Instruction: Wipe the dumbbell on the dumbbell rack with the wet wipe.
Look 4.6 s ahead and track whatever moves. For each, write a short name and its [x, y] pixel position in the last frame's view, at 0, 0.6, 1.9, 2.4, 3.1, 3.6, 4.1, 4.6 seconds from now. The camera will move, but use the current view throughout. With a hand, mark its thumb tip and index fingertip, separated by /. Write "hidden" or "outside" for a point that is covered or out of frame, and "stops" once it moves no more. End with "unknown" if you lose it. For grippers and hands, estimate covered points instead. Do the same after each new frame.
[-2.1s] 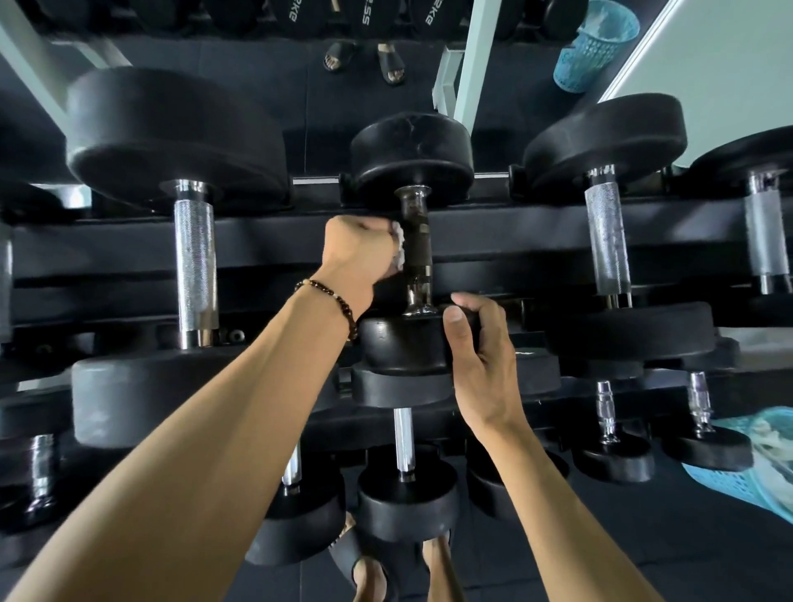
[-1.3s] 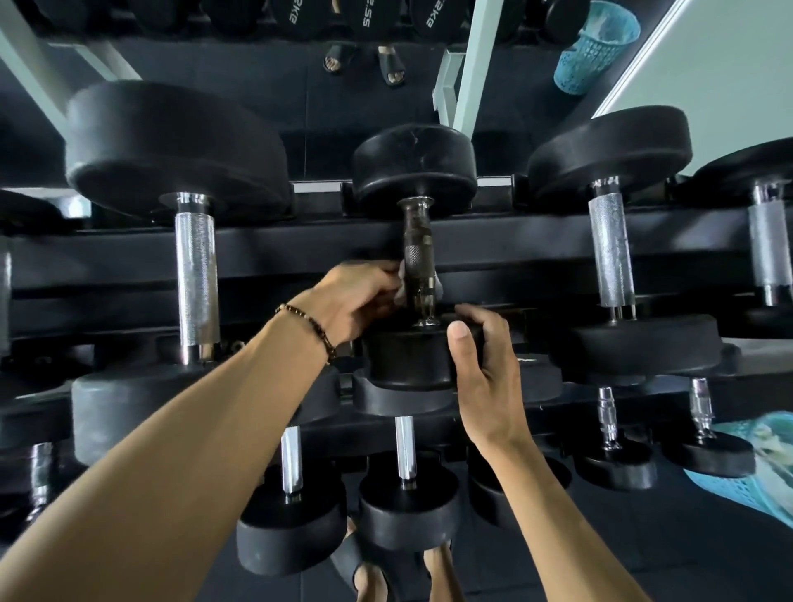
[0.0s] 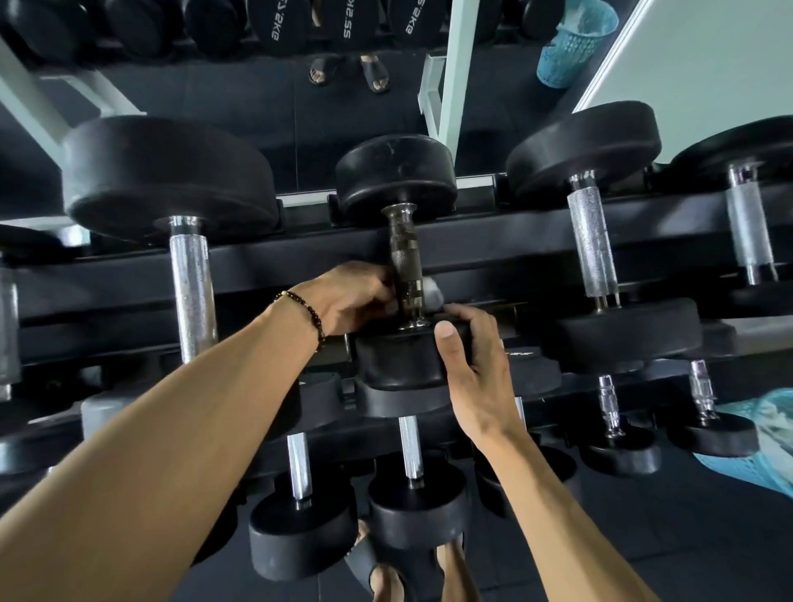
white wet wipe: [429, 293] [345, 304] [188, 282] [186, 252] [165, 304] [195, 353] [203, 301] [193, 317]
left hand: [384, 306]/[414, 292] [344, 293]/[348, 285] [137, 366]/[162, 392] [133, 367]/[158, 395] [130, 367]/[156, 394] stops
right hand: [447, 324]/[440, 308] [344, 316]/[339, 275] [198, 281]/[199, 277] [203, 249]/[200, 258] [180, 301]/[166, 310] [218, 352]/[197, 358] [202, 288]/[210, 300] [197, 310]/[202, 328]

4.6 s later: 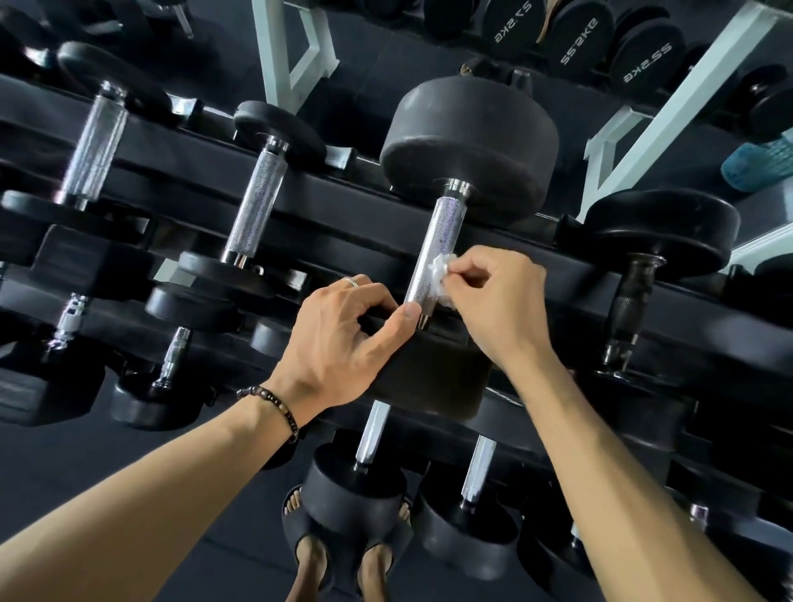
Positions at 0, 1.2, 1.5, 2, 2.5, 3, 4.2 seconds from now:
white wet wipe: [440, 276] [452, 270] [458, 252] [456, 257] [460, 242] [417, 243] [445, 302]
right hand: [445, 271]/[443, 288] [448, 269]/[442, 268] [453, 258]/[444, 257] [457, 269]/[440, 260] [461, 260]/[448, 237] [438, 266]/[422, 230] [447, 305]/[436, 297]

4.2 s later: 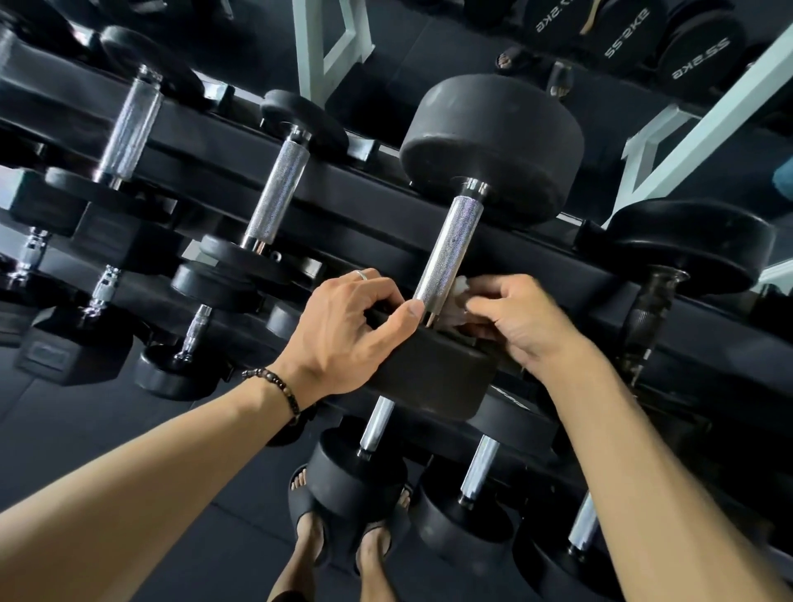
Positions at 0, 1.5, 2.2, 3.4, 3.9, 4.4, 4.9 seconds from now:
white wet wipe: [455, 302] [462, 224] [433, 293] [451, 223] [435, 248] [432, 254] [418, 280]
left hand: [415, 297]/[397, 325] [473, 226]/[455, 222] [446, 293]/[423, 279] [466, 225]/[446, 218] [443, 252]/[436, 238] [428, 257]/[426, 245] [408, 288]/[418, 279]
right hand: [456, 305]/[445, 296] [487, 328]/[457, 311] [482, 328]/[457, 309] [461, 324]/[456, 312] [465, 324]/[451, 317] [466, 321]/[448, 322] [465, 323]/[445, 325]

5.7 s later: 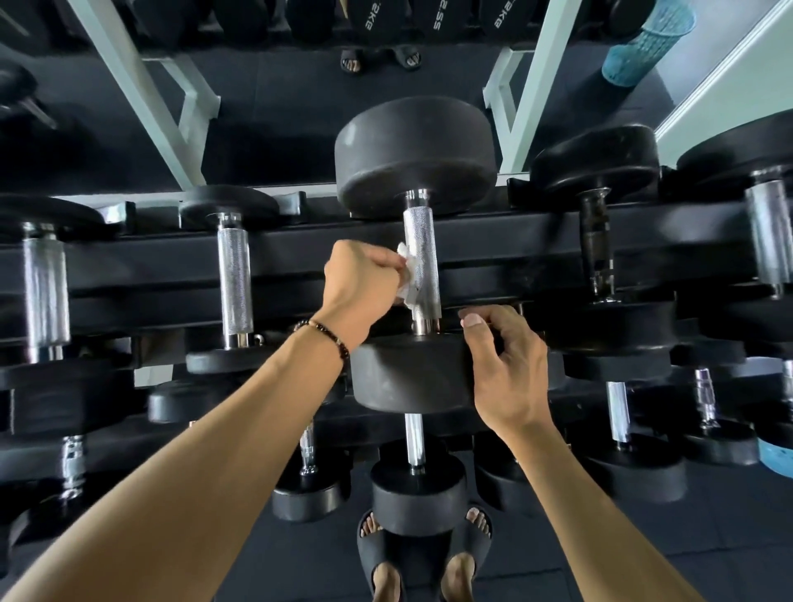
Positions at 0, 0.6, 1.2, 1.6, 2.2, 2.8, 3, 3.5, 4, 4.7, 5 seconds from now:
white wet wipe: [408, 274] [401, 234] [403, 269] [397, 224] [411, 221] [433, 309] [435, 270] [434, 311] [385, 293] [255, 329] [248, 284]
left hand: [399, 277]/[410, 268] [398, 244]/[400, 231] [394, 293]/[415, 287] [396, 241]/[406, 222] [400, 239]/[414, 223] [409, 322]/[438, 315] [413, 292]/[433, 275] [410, 324]/[442, 307] [378, 303]/[388, 288] [208, 326]/[210, 319] [214, 352]/[213, 367]
right hand: [477, 313]/[459, 318] [477, 313]/[457, 319] [477, 313]/[458, 321] [475, 312]/[457, 317] [475, 311]/[461, 319] [475, 315]/[454, 324] [474, 316]/[457, 325] [474, 316]/[455, 323] [407, 315]/[403, 282] [268, 336]/[256, 326] [255, 284]/[244, 284]

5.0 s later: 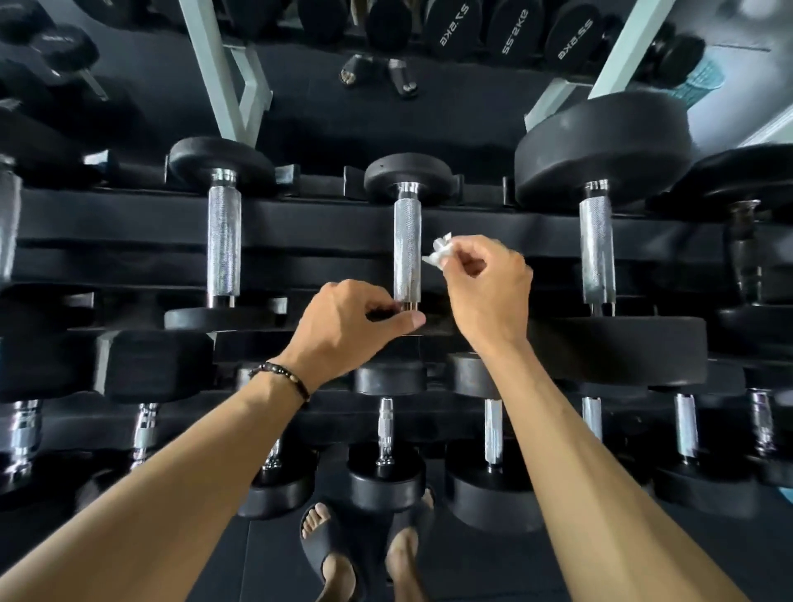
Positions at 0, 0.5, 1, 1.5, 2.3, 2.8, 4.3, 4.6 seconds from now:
white wet wipe: [440, 251] [411, 238] [410, 259] [410, 247] [416, 222] [407, 202] [406, 283] [408, 239]
left hand: [425, 310]/[390, 330] [418, 310]/[400, 319] [416, 312]/[402, 318] [417, 310]/[402, 316] [428, 310]/[399, 318] [408, 311]/[391, 319] [393, 310]/[383, 317] [393, 311]/[380, 316]
right hand: [447, 252]/[436, 251] [416, 236]/[416, 250] [421, 256]/[420, 273] [420, 241]/[413, 247] [418, 219]/[413, 225] [425, 217]/[423, 238] [414, 291]/[397, 286] [412, 255]/[394, 241]

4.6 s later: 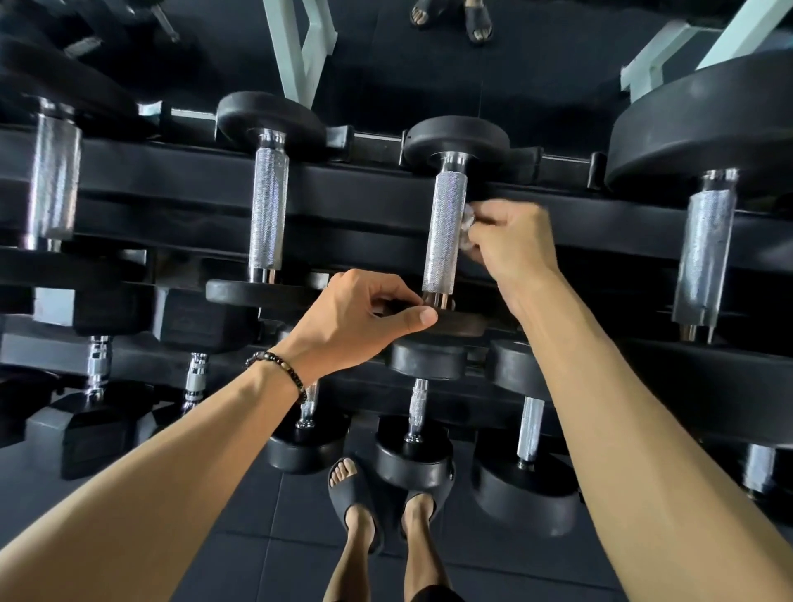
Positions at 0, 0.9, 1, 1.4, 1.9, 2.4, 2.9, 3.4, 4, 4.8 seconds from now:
white wet wipe: [467, 225] [456, 215] [457, 172] [438, 235] [459, 286] [490, 279] [462, 238] [487, 220] [482, 237] [466, 264]
left hand: [440, 311]/[426, 310] [432, 307]/[422, 308] [434, 307]/[424, 307] [433, 308]/[422, 307] [433, 306]/[421, 307] [491, 319]/[456, 314] [454, 237]/[465, 219] [482, 221]/[467, 236] [469, 232]/[467, 236] [463, 263]/[453, 264]
right hand: [470, 243]/[451, 226] [465, 207]/[453, 223] [475, 169]/[455, 190] [460, 251]/[440, 227] [466, 292]/[449, 281] [497, 282]/[486, 272] [507, 271]/[498, 256] [490, 305]/[483, 290] [466, 306]/[479, 291] [435, 311]/[520, 295]

